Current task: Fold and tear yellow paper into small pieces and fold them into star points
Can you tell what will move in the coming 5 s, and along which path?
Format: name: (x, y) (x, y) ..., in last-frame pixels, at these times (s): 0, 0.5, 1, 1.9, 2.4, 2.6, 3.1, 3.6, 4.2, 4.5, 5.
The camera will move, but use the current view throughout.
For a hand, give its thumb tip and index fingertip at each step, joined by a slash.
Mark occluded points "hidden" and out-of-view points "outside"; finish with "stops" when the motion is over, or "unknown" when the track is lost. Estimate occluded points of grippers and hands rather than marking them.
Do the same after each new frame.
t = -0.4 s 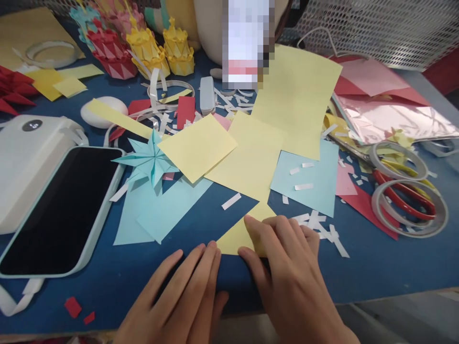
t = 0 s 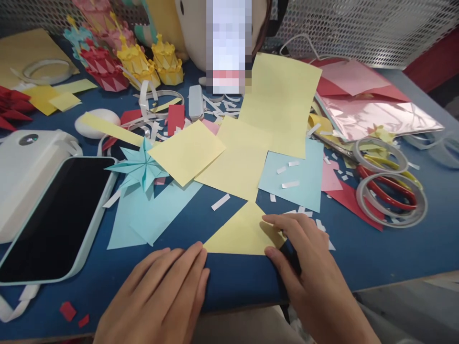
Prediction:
yellow folding paper: (246, 233) (256, 231) (259, 257) (225, 248) stops
left hand: (194, 276)/(205, 261) (237, 244)/(243, 219) (219, 260)/(247, 254) (221, 272)/(219, 275) (216, 254)/(209, 244) (216, 257)/(211, 246) (212, 269)/(230, 262) (207, 295)/(235, 273) (203, 296)/(243, 270) (207, 295)/(242, 271) (184, 296)/(229, 266)
right hand: (274, 242)/(261, 226) (272, 248)/(266, 223) (282, 252)/(273, 244) (250, 256)/(252, 274) (248, 247)/(261, 269) (245, 249)/(262, 268) (245, 246)/(257, 265) (244, 245)/(257, 268) (255, 244)/(262, 264) (259, 250)/(260, 255) (259, 248)/(239, 234)

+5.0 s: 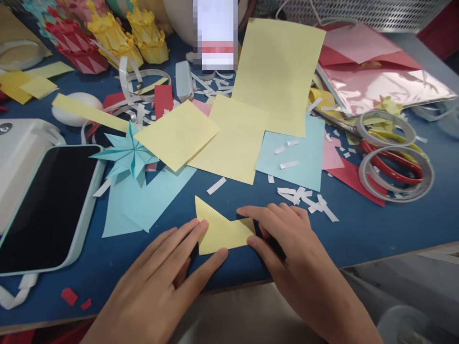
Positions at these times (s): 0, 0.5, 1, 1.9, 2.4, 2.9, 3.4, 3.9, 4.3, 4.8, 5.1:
yellow folding paper: (220, 230) (220, 230) (206, 221) (218, 230) (220, 223) (220, 232) (213, 236) (223, 285) (246, 283) (244, 282) (241, 276)
left hand: (183, 278)/(227, 248) (163, 284)/(214, 254) (157, 279)/(199, 250) (180, 282)/(207, 258) (233, 259)/(256, 245) (158, 275)/(201, 263) (161, 275)/(194, 268) (211, 276)/(178, 193) (236, 271)/(227, 288) (238, 248)/(237, 277) (236, 244)/(233, 267)
right hand: (257, 230)/(236, 217) (258, 231)/(238, 234) (213, 239)/(200, 248) (262, 240)/(235, 226) (267, 240)/(241, 233) (269, 238)/(239, 236) (237, 250)/(215, 242) (238, 308)/(249, 294) (247, 293)/(234, 267) (244, 247)/(245, 271) (242, 245)/(241, 262)

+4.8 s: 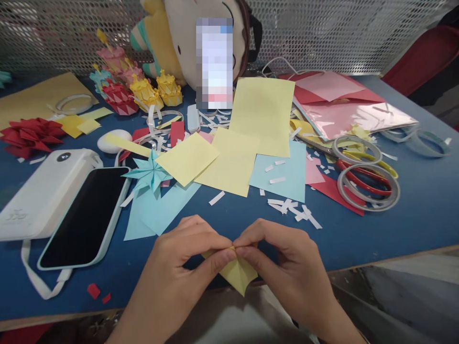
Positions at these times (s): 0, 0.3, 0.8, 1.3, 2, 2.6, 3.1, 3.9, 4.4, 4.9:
yellow folding paper: (237, 269) (235, 266) (236, 264) (236, 237) (222, 234) (224, 236) (224, 237) (222, 235) (220, 232) (248, 227)
small yellow paper rectangle: hidden hidden hidden hidden (248, 244) (249, 242) (251, 241) (318, 182) stops
left hand: (232, 243)/(231, 266) (231, 240)/(229, 260) (229, 241)/(219, 263) (222, 240)/(228, 230) (213, 259)/(236, 241) (211, 265)/(239, 250) (206, 270)/(241, 259) (200, 235)/(194, 253) (185, 236)/(188, 238) (212, 243)/(219, 250)
right hand: (237, 241)/(237, 260) (236, 242)/(235, 255) (240, 247)/(240, 260) (251, 223)/(244, 215) (253, 225)/(245, 221) (258, 235)/(246, 225) (264, 247)/(248, 232) (296, 206)/(287, 196) (240, 237)/(242, 254) (269, 240)/(260, 254)

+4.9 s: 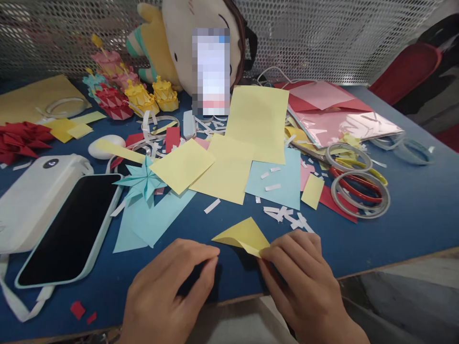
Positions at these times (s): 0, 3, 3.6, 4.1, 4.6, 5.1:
left hand: (207, 256)/(214, 263) (243, 275)/(255, 254) (244, 275)/(254, 251) (244, 275)/(253, 253) (223, 279)/(244, 260) (213, 290)/(231, 266)
right hand: (265, 251)/(256, 265) (262, 228)/(261, 227) (262, 226)/(260, 226) (260, 227)/(258, 228) (262, 236)/(251, 230) (266, 244)/(245, 234)

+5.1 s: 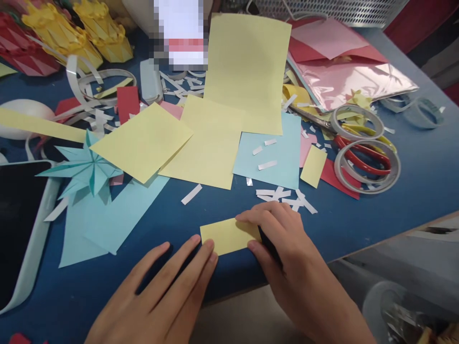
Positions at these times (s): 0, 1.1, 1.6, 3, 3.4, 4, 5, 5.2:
yellow folding paper: (229, 236) (244, 244) (241, 239) (221, 243) (216, 241) stops
left hand: (195, 298)/(218, 264) (220, 262)/(243, 235) (225, 258)/(244, 236) (205, 264)/(215, 244) (208, 294)/(228, 256) (211, 292)/(229, 251) (212, 286)/(228, 250) (213, 285)/(228, 251)
right hand: (258, 235)/(233, 226) (264, 241)/(247, 241) (264, 248)/(247, 246) (238, 227)/(250, 255) (240, 228)/(249, 250) (240, 228)/(248, 249) (239, 225)/(247, 244) (242, 227)/(244, 225)

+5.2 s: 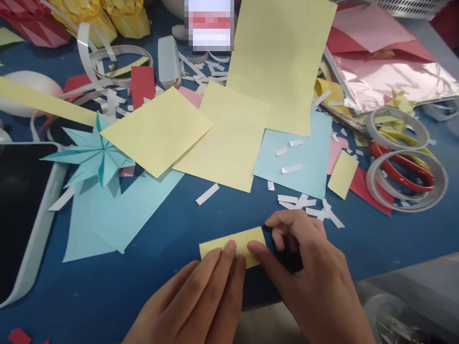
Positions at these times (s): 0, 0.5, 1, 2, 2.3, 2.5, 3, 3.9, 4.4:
yellow folding paper: (232, 247) (232, 247) (233, 248) (234, 251) (234, 255) (234, 254) (238, 258) (236, 248) (236, 243)
left hand: (230, 300)/(244, 260) (229, 306)/(242, 263) (228, 313)/(240, 264) (213, 306)/(236, 280) (189, 305)/(216, 288) (185, 302)/(210, 289) (211, 281)/(228, 258) (218, 282)/(220, 278) (218, 275)/(232, 271)
right hand: (259, 235)/(265, 234) (262, 229)/(259, 229) (259, 229)/(256, 234) (251, 250)/(242, 250) (266, 251)/(242, 247) (280, 249)/(251, 251) (269, 256)/(246, 249) (263, 264)/(257, 286) (259, 246)/(259, 267)

